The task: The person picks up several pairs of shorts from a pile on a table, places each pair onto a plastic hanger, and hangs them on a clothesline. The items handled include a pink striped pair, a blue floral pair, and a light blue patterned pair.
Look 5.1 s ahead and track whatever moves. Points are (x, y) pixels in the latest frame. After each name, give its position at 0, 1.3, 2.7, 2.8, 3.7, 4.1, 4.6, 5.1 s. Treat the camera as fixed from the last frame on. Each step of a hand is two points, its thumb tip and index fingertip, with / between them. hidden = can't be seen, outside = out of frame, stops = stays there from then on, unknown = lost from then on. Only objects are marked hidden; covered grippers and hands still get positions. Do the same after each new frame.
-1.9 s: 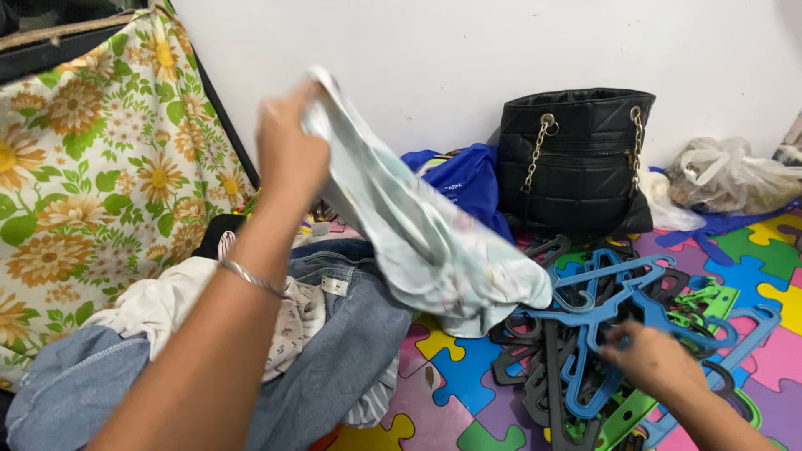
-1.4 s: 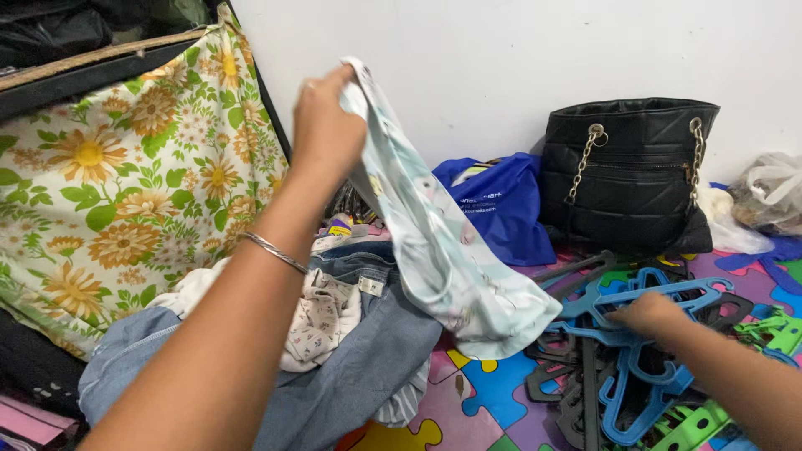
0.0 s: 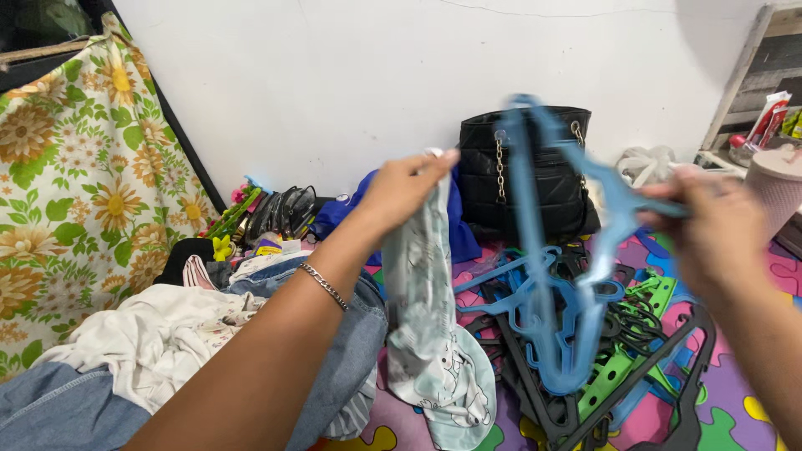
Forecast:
light blue patterned shorts: (426, 307) (429, 307) (425, 248) (434, 252) (458, 217) (474, 219) (489, 214) (511, 234)
teal blue plastic hanger: (576, 225) (549, 227) (512, 52) (474, 85) (441, 89) (480, 67) (495, 78) (494, 129)
left hand: (448, 163)/(439, 168) (403, 144)/(418, 130) (406, 83)/(410, 78) (385, 108)/(389, 104) (367, 118)/(376, 117) (392, 92)/(372, 55) (367, 101)/(352, 101) (375, 86)/(367, 86)
right hand: (682, 171)/(673, 178) (534, 193)/(547, 213) (481, 235)/(472, 241) (519, 219)/(501, 221) (542, 93)/(559, 91) (498, 68)/(510, 75) (515, 70)/(510, 72) (524, 114)/(516, 98)

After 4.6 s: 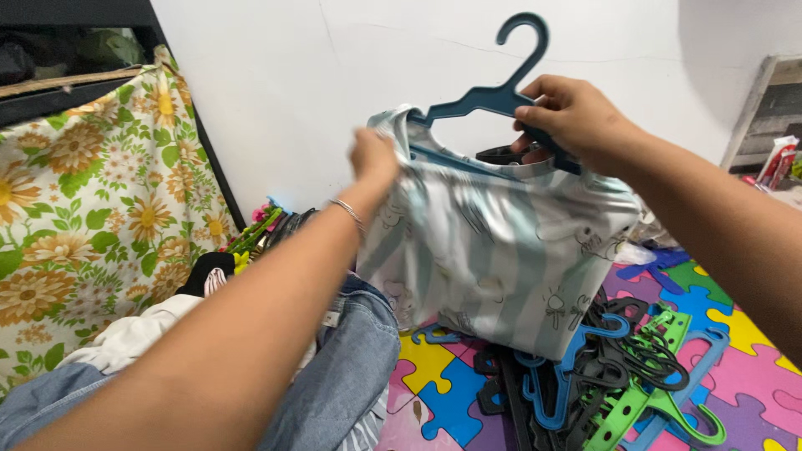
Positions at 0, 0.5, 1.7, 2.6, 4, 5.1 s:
light blue patterned shorts: (495, 244) (516, 265) (496, 278) (374, 389) outside outside
teal blue plastic hanger: (499, 119) (498, 164) (471, 146) (170, 253) outside outside
left hand: (385, 135)/(371, 135) (392, 123)/(385, 122) (412, 174)/(406, 183) (81, 344)/(92, 367) unknown
right hand: (520, 113)/(516, 114) (529, 152)/(522, 138) (569, 175)/(567, 179) (408, 190)/(402, 187) outside outside

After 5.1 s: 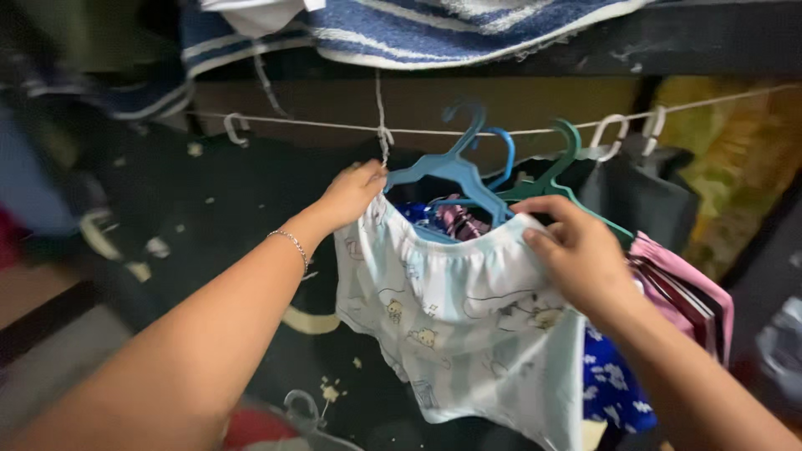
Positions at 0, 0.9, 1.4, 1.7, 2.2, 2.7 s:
light blue patterned shorts: (457, 319) (423, 319) (426, 316) (428, 310) (425, 312) (431, 318)
teal blue plastic hanger: (449, 179) (384, 191) stops
left hand: (382, 183)/(383, 177) (390, 204)/(381, 175) (367, 210)/(366, 181) (357, 217)/(356, 188) (376, 206)/(376, 177) (510, 296)/(540, 261)
right hand: (524, 235)/(516, 215) (501, 280)/(509, 262) (502, 266)/(505, 253) (510, 266)/(515, 252) (609, 253)/(648, 234) (662, 256)/(684, 251)

